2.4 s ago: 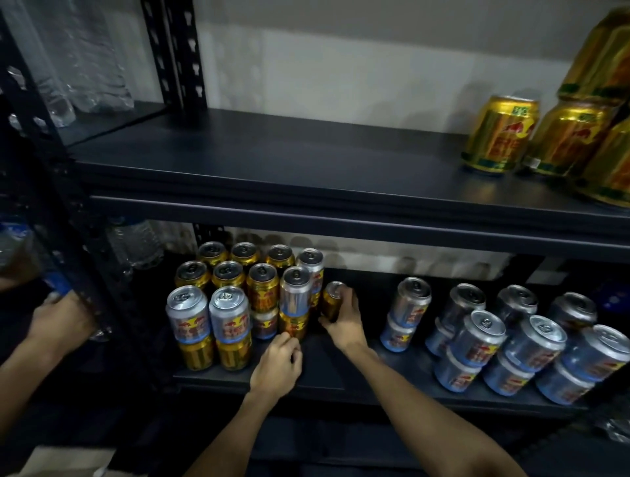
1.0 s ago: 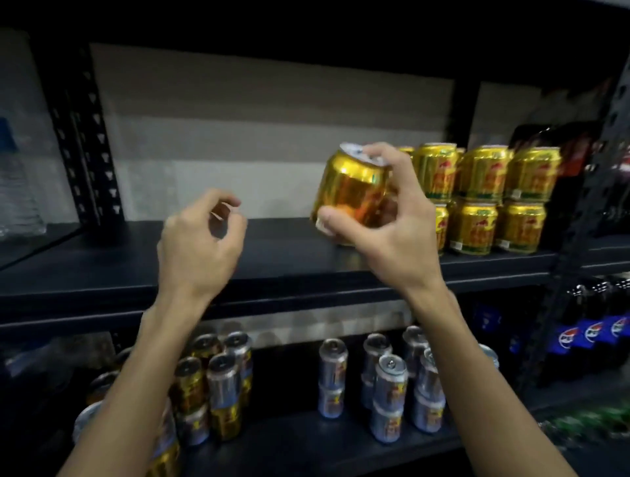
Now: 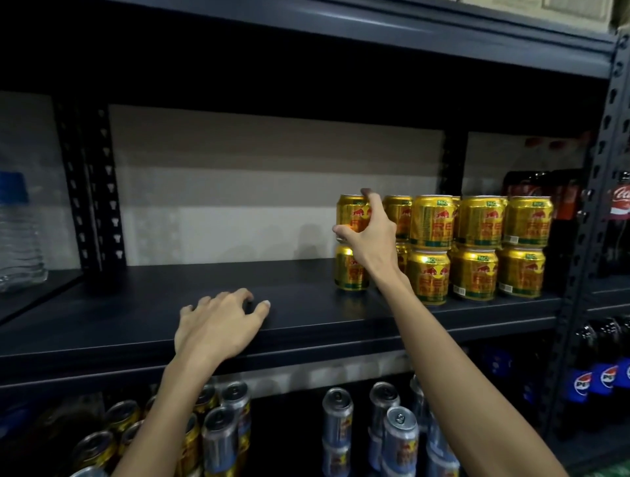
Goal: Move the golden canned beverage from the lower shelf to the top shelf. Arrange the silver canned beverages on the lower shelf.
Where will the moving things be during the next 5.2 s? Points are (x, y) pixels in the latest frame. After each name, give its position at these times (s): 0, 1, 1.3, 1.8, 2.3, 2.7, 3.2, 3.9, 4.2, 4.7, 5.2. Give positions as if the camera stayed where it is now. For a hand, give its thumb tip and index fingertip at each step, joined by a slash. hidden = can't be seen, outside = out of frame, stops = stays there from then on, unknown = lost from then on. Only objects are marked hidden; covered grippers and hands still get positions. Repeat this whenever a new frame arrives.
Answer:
silver Red Bull can: (219, 439) (219, 439) (219, 439) (219, 439) (219, 439) (224, 442) (293, 472) outside outside outside outside
left hand: (268, 295)/(254, 296) (267, 295)/(252, 298) (248, 312)/(245, 324) outside outside outside outside outside outside outside outside
right hand: (337, 225)/(364, 190) (333, 239)/(374, 200) (334, 275)/(362, 240) (258, 443)/(267, 406) (221, 465)/(223, 414) (214, 472)/(232, 419) outside/(303, 453) outside/(353, 463) outside/(352, 465) outside/(329, 462) (228, 437)/(237, 385)

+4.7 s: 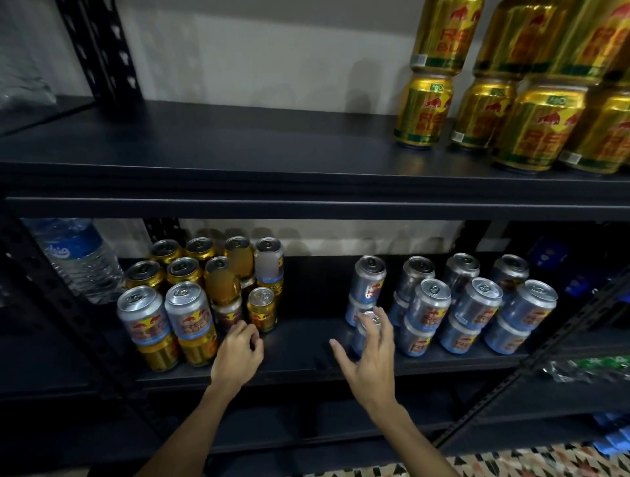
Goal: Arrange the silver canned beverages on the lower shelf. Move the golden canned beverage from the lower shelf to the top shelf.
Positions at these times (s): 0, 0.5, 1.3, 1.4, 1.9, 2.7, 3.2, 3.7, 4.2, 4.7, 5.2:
silver Red Bull can: (269, 260) (269, 260) (307, 268) (324, 278) (384, 306) (376, 306) stops
golden Red Bull can: (262, 309) (262, 309) (262, 309) (262, 309) (262, 309) (262, 309) (262, 309) (262, 309) (277, 317) (282, 318) (302, 321)
left hand: (255, 341)/(254, 347) (253, 340)/(252, 343) (256, 339)/(254, 345) (257, 340)/(254, 346) (254, 346)/(255, 345) (255, 344)/(254, 347) (254, 343)/(254, 346) (252, 344)/(253, 341) (253, 342)/(254, 326) (254, 341)/(256, 333) (257, 326)/(266, 321)
right hand: (333, 340)/(358, 313) (264, 281)/(272, 239) (294, 287)/(307, 252) (310, 299)/(326, 265) (367, 324)/(388, 285) (365, 323)/(387, 281) (361, 310)/(384, 279) (261, 325)/(264, 286) (284, 331)/(275, 304) (269, 335)/(280, 306) (286, 342)/(299, 304)

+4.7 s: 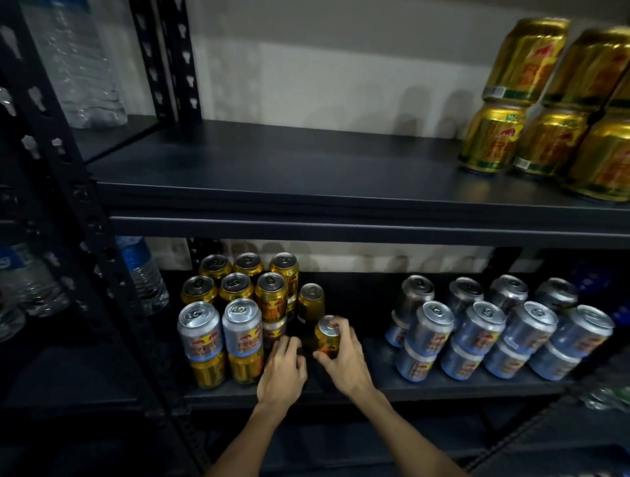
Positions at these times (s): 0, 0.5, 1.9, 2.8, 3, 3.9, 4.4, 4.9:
golden Red Bull can: (328, 336) (360, 341) (534, 150) (530, 153) stops
golden Red Bull can: (311, 302) (311, 302) (311, 302) (311, 302) (311, 302) (311, 302) (311, 303) (346, 304)
left hand: (298, 359)/(300, 351) (312, 345)/(320, 340) (370, 155)/(356, 156) (347, 213)/(342, 186) (333, 287)/(332, 259) (301, 356)/(299, 332) (301, 353)/(299, 333) (305, 352)/(306, 340)
right hand: (315, 354)/(326, 324) (346, 363)/(361, 324) (507, 170)/(564, 104) (506, 233)/(570, 199) (430, 303)/(440, 275) (314, 328)/(318, 286) (305, 318)/(311, 293) (339, 319)/(345, 286)

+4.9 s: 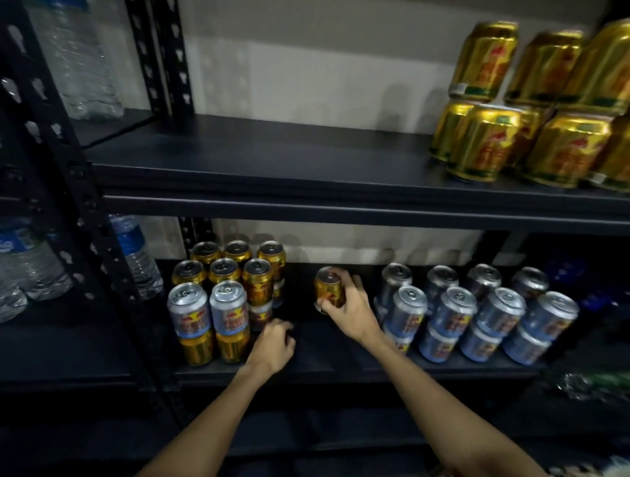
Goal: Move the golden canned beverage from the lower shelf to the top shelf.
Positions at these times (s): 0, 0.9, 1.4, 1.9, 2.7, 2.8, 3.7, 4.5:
golden Red Bull can: (329, 289) (529, 118) (517, 58) (503, 69) (502, 74) (501, 75) (502, 70) (502, 70)
left hand: (290, 334)/(292, 324) (359, 133)/(359, 122) (373, 158)/(370, 149) (371, 159)/(368, 153) (374, 159)/(370, 152) (374, 159)/(370, 152) (339, 183)/(341, 174) (269, 352)/(276, 334)
right hand: (321, 302)/(328, 272) (535, 118)/(619, 44) (523, 46)/outside (508, 57)/outside (492, 85)/(573, 18) (493, 83)/(577, 15) (402, 210)/(423, 180) (280, 298)/(280, 271)

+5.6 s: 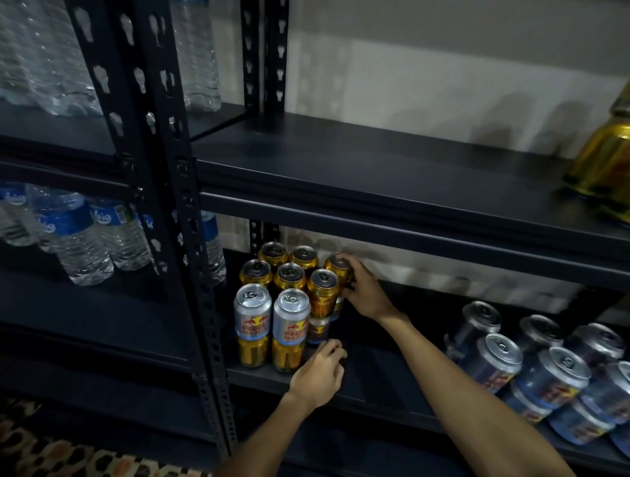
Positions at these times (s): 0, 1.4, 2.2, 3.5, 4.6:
golden Red Bull can: (339, 270) (624, 170) (520, 141) stops
left hand: (338, 361)/(347, 349) (456, 133)/(478, 127) (437, 160)/(424, 159) (443, 164)/(422, 165) (349, 255)/(364, 223)
right hand: (336, 289)/(334, 260) (564, 202)/outside (503, 154)/(545, 93) (500, 160)/(546, 91) (492, 232)/(546, 195)

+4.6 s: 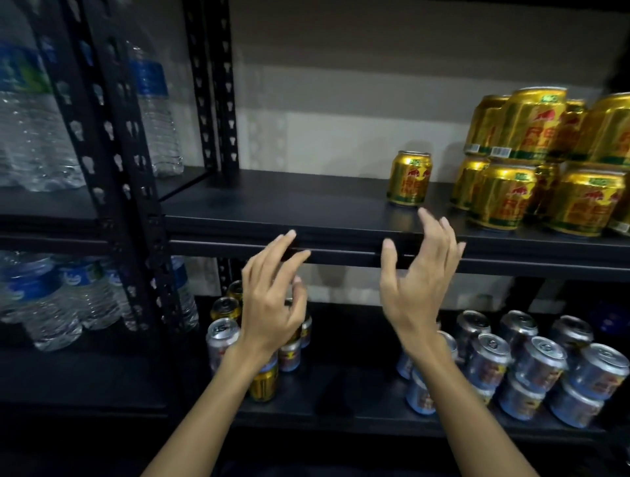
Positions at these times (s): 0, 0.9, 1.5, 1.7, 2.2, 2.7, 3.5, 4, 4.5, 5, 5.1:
golden Red Bull can: (288, 318) (288, 318) (285, 319) (285, 318) (317, 310) (386, 272) (417, 112) (420, 117) stops
left hand: (295, 275)/(303, 249) (206, 332)/(205, 313) (205, 324)/(206, 310) (207, 324)/(207, 310) (233, 267)/(236, 247) (331, 193)/(318, 184) (334, 196)/(322, 198) (334, 195)/(324, 199) (334, 196)/(323, 198) (323, 181)/(315, 187) (317, 193)/(312, 202)
right hand: (392, 243)/(421, 213) (281, 346)/(283, 316) (281, 337)/(280, 302) (277, 334)/(276, 302) (304, 325)/(311, 291) (369, 288)/(380, 231) (404, 114)/(426, 77) (408, 129)/(435, 83) (401, 144)/(451, 75) (374, 180)/(434, 114) (367, 201)/(415, 145)

